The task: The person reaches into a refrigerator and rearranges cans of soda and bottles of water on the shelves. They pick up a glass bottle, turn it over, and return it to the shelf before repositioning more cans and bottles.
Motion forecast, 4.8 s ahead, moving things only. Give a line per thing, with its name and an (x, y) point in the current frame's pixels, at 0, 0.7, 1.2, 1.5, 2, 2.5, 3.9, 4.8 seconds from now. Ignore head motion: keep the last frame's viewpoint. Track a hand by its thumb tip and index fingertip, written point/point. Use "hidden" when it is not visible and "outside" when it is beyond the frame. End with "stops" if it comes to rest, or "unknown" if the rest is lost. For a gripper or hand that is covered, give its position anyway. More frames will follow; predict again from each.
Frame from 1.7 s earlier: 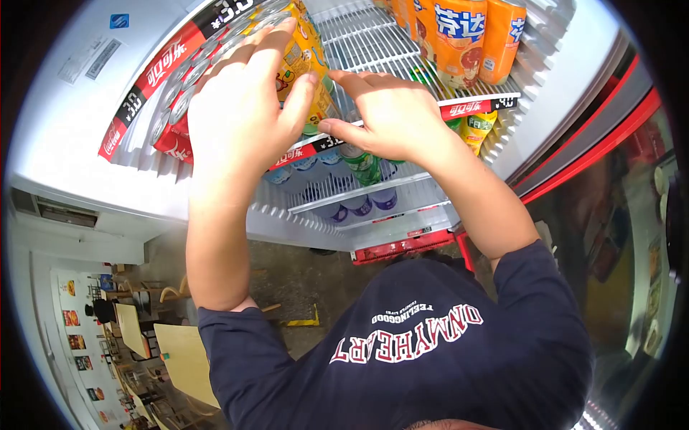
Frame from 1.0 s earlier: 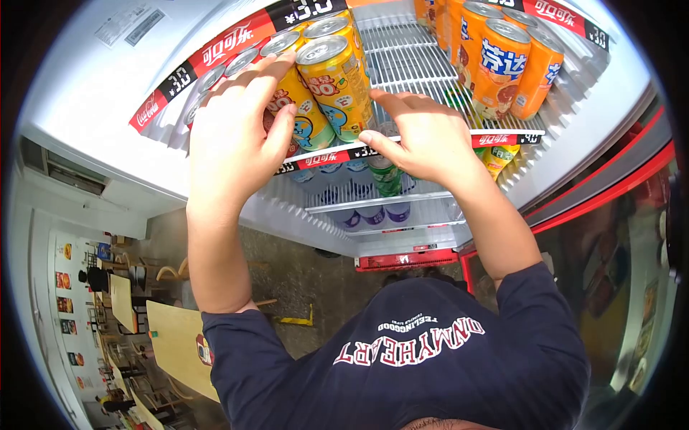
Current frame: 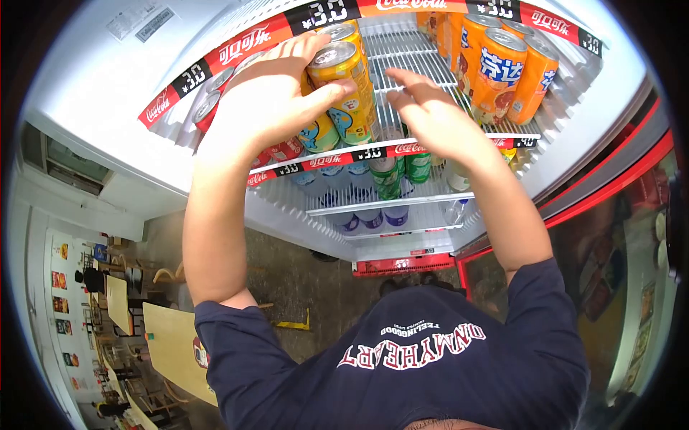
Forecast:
left hand: (342, 87)/(324, 36) (342, 88)/(317, 41) (344, 83)/(330, 34) (344, 84)/(326, 36) (354, 87)/(335, 37) (332, 82)/(303, 35) (253, 99)/(244, 70) (255, 100)/(240, 68)
right hand: (391, 96)/(395, 72) (350, 23)/(344, 25) (352, 31)/(347, 21) (352, 38)/(352, 25) (352, 12)/(355, 20) (359, 6)/(360, 11) (362, 9)/(354, 14) (362, 8)/(350, 16)

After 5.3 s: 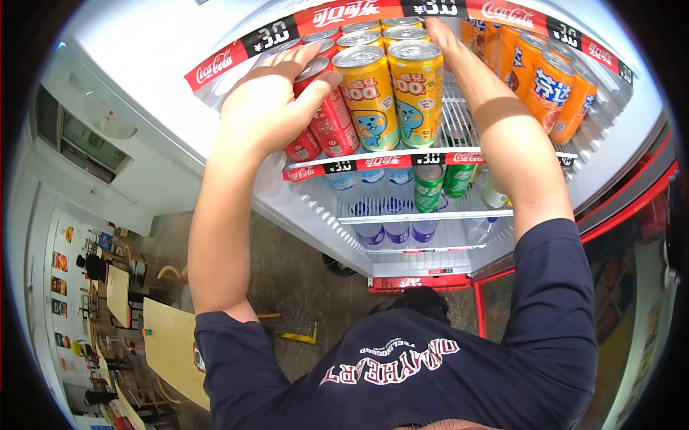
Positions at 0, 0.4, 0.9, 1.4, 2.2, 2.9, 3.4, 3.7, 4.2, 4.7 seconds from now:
left hand: (323, 81)/(308, 49) (328, 87)/(306, 55) (327, 88)/(306, 54) (333, 93)/(307, 53) (331, 93)/(308, 54) (333, 95)/(312, 55) (326, 94)/(310, 54) (328, 97)/(312, 54) (333, 96)/(307, 55) (335, 97)/(309, 54)
right hand: (415, 14)/(401, 22) (410, 10)/(396, 18) (408, 7)/(395, 17) (404, 4)/(392, 14) (398, 4)/(388, 14) (389, 15)/(384, 24) (397, 4)/(392, 13) (402, 1)/(398, 8) (483, 12)/(478, 18) (474, 12)/(467, 20)

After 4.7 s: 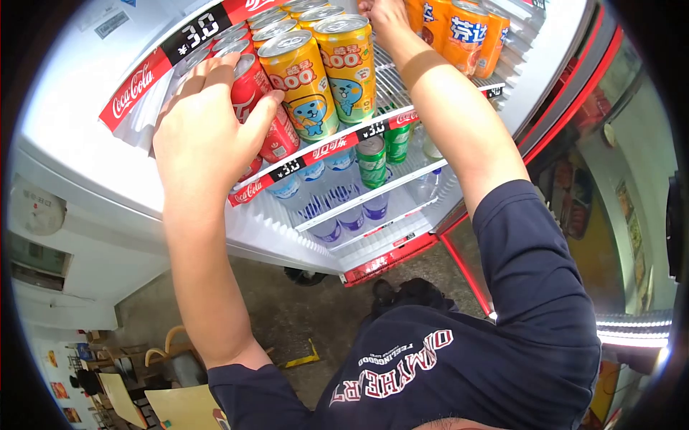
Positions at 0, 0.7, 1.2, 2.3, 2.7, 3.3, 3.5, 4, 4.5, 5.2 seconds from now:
right hand: outside outside (325, 4)/(319, 3) outside outside (339, 62)/(338, 2) (340, 62)/(339, 4) (349, 58)/(338, 2) (342, 65)/(333, 5) (340, 68)/(331, 6)

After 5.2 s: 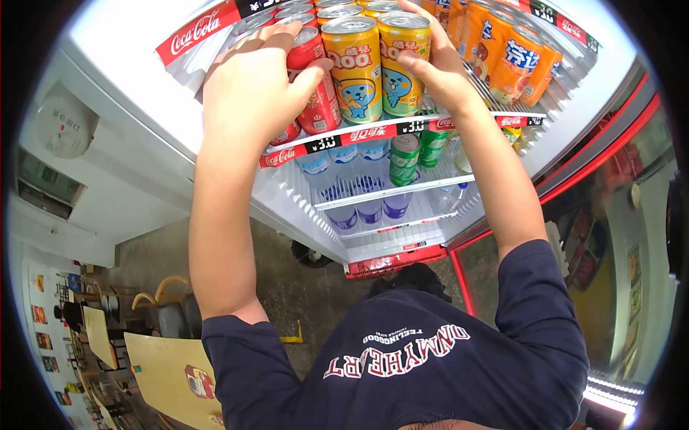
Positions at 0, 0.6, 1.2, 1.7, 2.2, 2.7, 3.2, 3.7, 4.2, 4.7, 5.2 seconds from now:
right hand: (396, 61)/(399, 2) (391, 64)/(397, 3) (390, 63)/(398, 5) (387, 65)/(399, 6) (394, 66)/(395, 1) (393, 63)/(407, 3) (443, 28)/(445, 10) (427, 24)/(413, 27) stops

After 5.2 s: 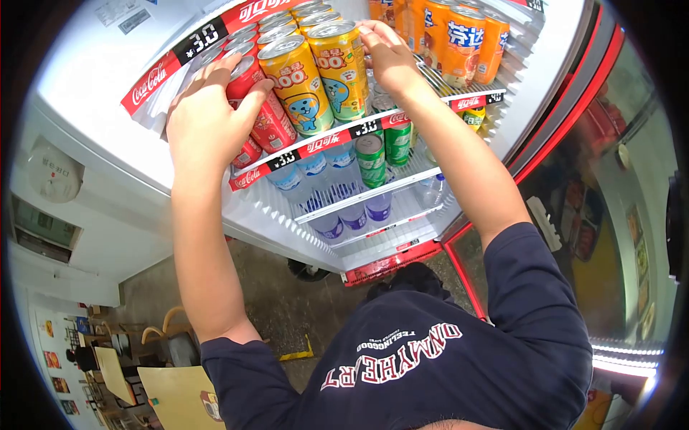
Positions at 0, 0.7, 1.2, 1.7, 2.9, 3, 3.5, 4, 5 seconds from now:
right hand: (357, 29)/(350, 31) (355, 30)/(348, 33) (356, 29)/(350, 32) (358, 29)/(350, 32) (363, 29)/(353, 30) (363, 29)/(353, 30) (367, 27)/(355, 27) (362, 31)/(354, 32) (360, 50)/(352, 30)

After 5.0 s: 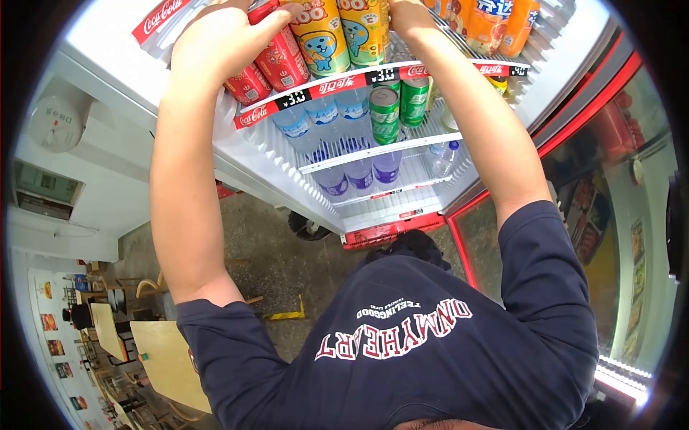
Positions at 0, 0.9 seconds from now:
left hand: (289, 15)/outside (313, 3)/outside

